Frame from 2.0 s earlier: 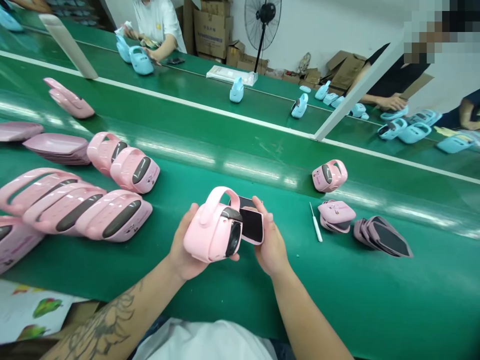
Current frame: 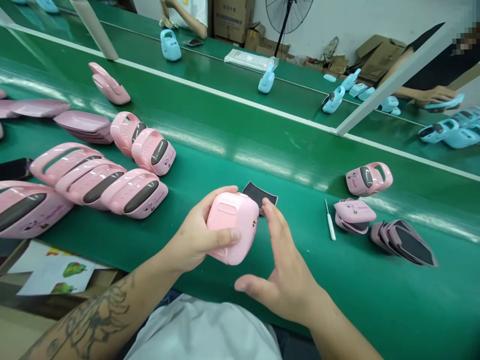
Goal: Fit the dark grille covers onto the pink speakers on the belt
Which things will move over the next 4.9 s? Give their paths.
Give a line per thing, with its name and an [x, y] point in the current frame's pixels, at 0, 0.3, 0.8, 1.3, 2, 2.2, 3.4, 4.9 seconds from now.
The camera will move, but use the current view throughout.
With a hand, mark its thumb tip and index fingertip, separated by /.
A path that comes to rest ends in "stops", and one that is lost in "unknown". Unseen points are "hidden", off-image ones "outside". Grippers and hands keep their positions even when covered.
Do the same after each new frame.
pink speaker with handle: [231, 227] [237, 236] [238, 238] [238, 241] [239, 245] [240, 246] [247, 243] [241, 251]
pink grille cover with dark lining: [248, 233] [251, 243] [252, 245] [252, 249] [254, 255] [254, 257] [260, 251] [255, 260]
left hand: [240, 231]/[235, 190] [248, 244]/[244, 203] [251, 249]/[245, 205] [253, 252]/[249, 209] [257, 256]/[251, 212] [257, 258]/[250, 214] [265, 242]/[253, 213] [260, 256]/[248, 220]
right hand: [233, 283]/[266, 205] [229, 277]/[262, 211] [233, 279]/[261, 212] [238, 275]/[259, 217] [244, 275]/[260, 224] [244, 276]/[259, 224] [240, 287]/[267, 215] [236, 293]/[260, 226]

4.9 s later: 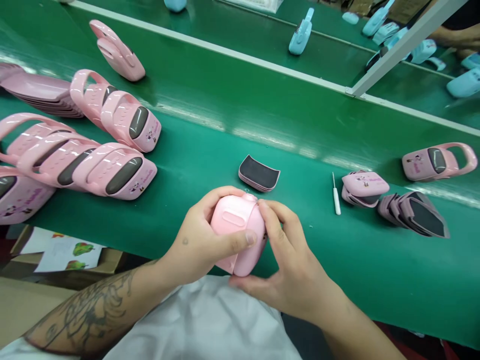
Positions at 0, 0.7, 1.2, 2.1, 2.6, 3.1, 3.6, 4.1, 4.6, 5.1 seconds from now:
pink speaker with handle: [237, 232] [234, 238] [233, 240] [235, 239] [244, 230] [243, 231] [243, 236] [233, 232] [250, 212] [250, 223]
pink grille cover with dark lining: [253, 241] [248, 251] [248, 253] [247, 250] [258, 238] [257, 240] [258, 246] [248, 251] [248, 235] [245, 247]
left hand: [258, 237]/[244, 198] [258, 244]/[251, 204] [257, 244]/[245, 206] [257, 232]/[247, 206] [276, 230]/[252, 197] [275, 225]/[252, 197] [279, 243]/[255, 202] [264, 241]/[245, 201] [225, 251]/[228, 174] [243, 245]/[245, 190]
right hand: [233, 273]/[258, 203] [225, 290]/[251, 212] [225, 297]/[251, 211] [232, 277]/[255, 210] [239, 283]/[261, 195] [236, 286]/[257, 197] [234, 289]/[268, 202] [228, 282]/[257, 220] [283, 221]/[279, 179] [274, 241]/[263, 204]

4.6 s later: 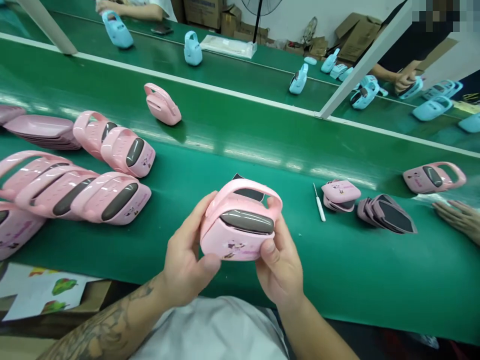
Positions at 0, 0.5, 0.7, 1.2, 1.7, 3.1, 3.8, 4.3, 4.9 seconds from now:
pink speaker with handle: hidden hidden [199, 244] [245, 233] [244, 230] [235, 200] [243, 184] [290, 127] [300, 131]
pink grille cover with dark lining: hidden hidden hidden hidden [243, 247] [227, 215] [254, 194] [283, 134] [291, 137]
pink speaker with handle: [163, 106] [163, 106] [163, 106] [163, 106] [163, 106] [163, 106] [163, 106] [163, 106] [197, 87]
left hand: [219, 258]/[219, 193] [234, 253]/[234, 206] [237, 253]/[233, 206] [214, 245]/[230, 210] [193, 198]/[225, 202] [220, 179]/[229, 189] [256, 217]/[257, 171] [210, 138]/[184, 121] [208, 109]/[205, 109]
right hand: [266, 230]/[263, 194] [261, 248]/[251, 217] [261, 250]/[251, 219] [252, 268]/[250, 216] [267, 231]/[253, 206] [272, 232]/[268, 190] [288, 201]/[266, 194] [289, 131]/[298, 130] [268, 178]/[270, 189]

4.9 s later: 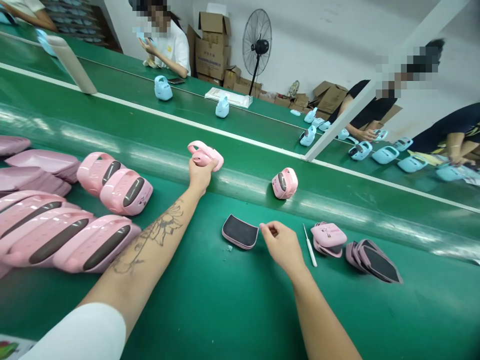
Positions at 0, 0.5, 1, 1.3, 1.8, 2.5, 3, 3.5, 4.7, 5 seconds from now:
pink speaker with handle: [206, 157] [209, 209] [202, 225] [207, 228] [199, 224] [207, 212] [203, 206] [219, 225] [231, 287] [230, 283]
pink grille cover with dark lining: [240, 231] [238, 236] [242, 237] [242, 240] [234, 239] [237, 235] [261, 239] [258, 288] [254, 292] [250, 293]
left hand: [210, 154]/[207, 152] [212, 203]/[212, 192] [205, 222]/[209, 193] [210, 224]/[211, 199] [205, 220]/[204, 198] [214, 209]/[203, 198] [205, 198]/[197, 192] [219, 210]/[215, 212] [226, 280]/[230, 237] [228, 279]/[224, 229]
right hand: [262, 221]/[264, 231] [260, 229]/[258, 234] [265, 224]/[263, 228] [261, 223]/[259, 226] [234, 243]/[232, 245] [234, 241]/[230, 245] [245, 243]/[240, 246] [254, 289]/[248, 282] [246, 270]/[245, 233] [244, 269]/[242, 235]

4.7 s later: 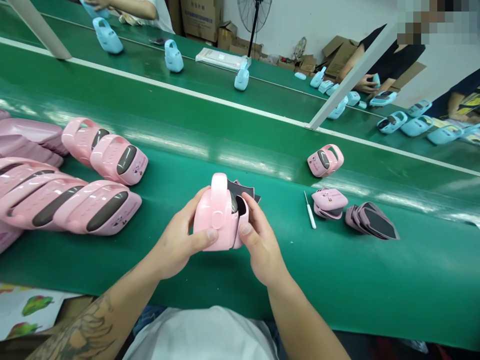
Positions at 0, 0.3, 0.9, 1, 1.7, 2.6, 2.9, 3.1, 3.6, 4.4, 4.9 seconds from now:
pink speaker with handle: [217, 217] [219, 219] [217, 218] [214, 223] [222, 247] [225, 252] [225, 257] [227, 256] [230, 253] [225, 255] [227, 256]
pink grille cover with dark lining: [241, 220] [239, 224] [237, 222] [229, 231] [236, 254] [240, 261] [239, 264] [240, 264] [242, 259] [237, 264] [238, 266]
left hand: [221, 230]/[225, 196] [222, 230]/[220, 191] [236, 245]/[217, 188] [230, 243]/[219, 194] [235, 251]/[229, 213] [239, 256]/[227, 217] [239, 256]/[230, 221] [240, 258]/[231, 222] [244, 245]/[238, 223] [239, 261]/[230, 221] [241, 266]/[231, 221]
right hand: [241, 222]/[241, 194] [238, 221]/[238, 196] [258, 228]/[231, 212] [244, 251]/[241, 207] [221, 298]/[242, 220] [227, 288]/[244, 227] [226, 295]/[242, 229] [226, 295]/[244, 229] [225, 292]/[244, 224] [226, 288]/[241, 230] [227, 289]/[239, 232]

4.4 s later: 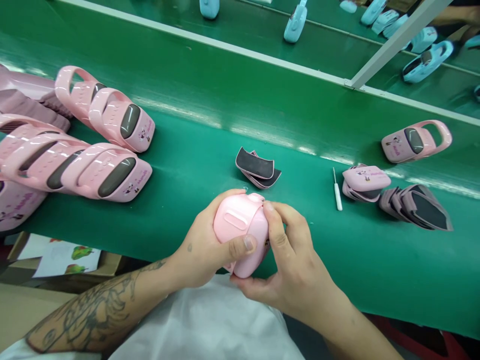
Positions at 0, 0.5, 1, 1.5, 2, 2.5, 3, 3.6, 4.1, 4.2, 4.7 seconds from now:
pink speaker with handle: [240, 232] [242, 233] [247, 226] [246, 226] [238, 233] [229, 221] [252, 209] [247, 217] [253, 226] [255, 228] [266, 237]
pink grille cover with dark lining: [254, 243] [255, 246] [260, 235] [258, 236] [252, 247] [248, 230] [243, 229] [236, 240] [242, 247] [244, 249] [251, 260]
left hand: [257, 241]/[245, 195] [260, 247]/[247, 195] [270, 222]/[262, 201] [268, 220]/[260, 201] [265, 243]/[245, 195] [239, 258]/[227, 184] [241, 250]/[235, 175] [243, 236]/[246, 191] [244, 245]/[243, 188] [246, 249]/[246, 189] [254, 268]/[257, 197]
right hand: [240, 264]/[261, 206] [241, 265]/[259, 209] [240, 269]/[265, 194] [238, 265]/[263, 196] [237, 266]/[259, 208] [237, 278]/[276, 204] [291, 214]/[271, 186] [271, 231]/[259, 199] [278, 245]/[271, 204] [280, 244]/[277, 204] [286, 259]/[292, 216]

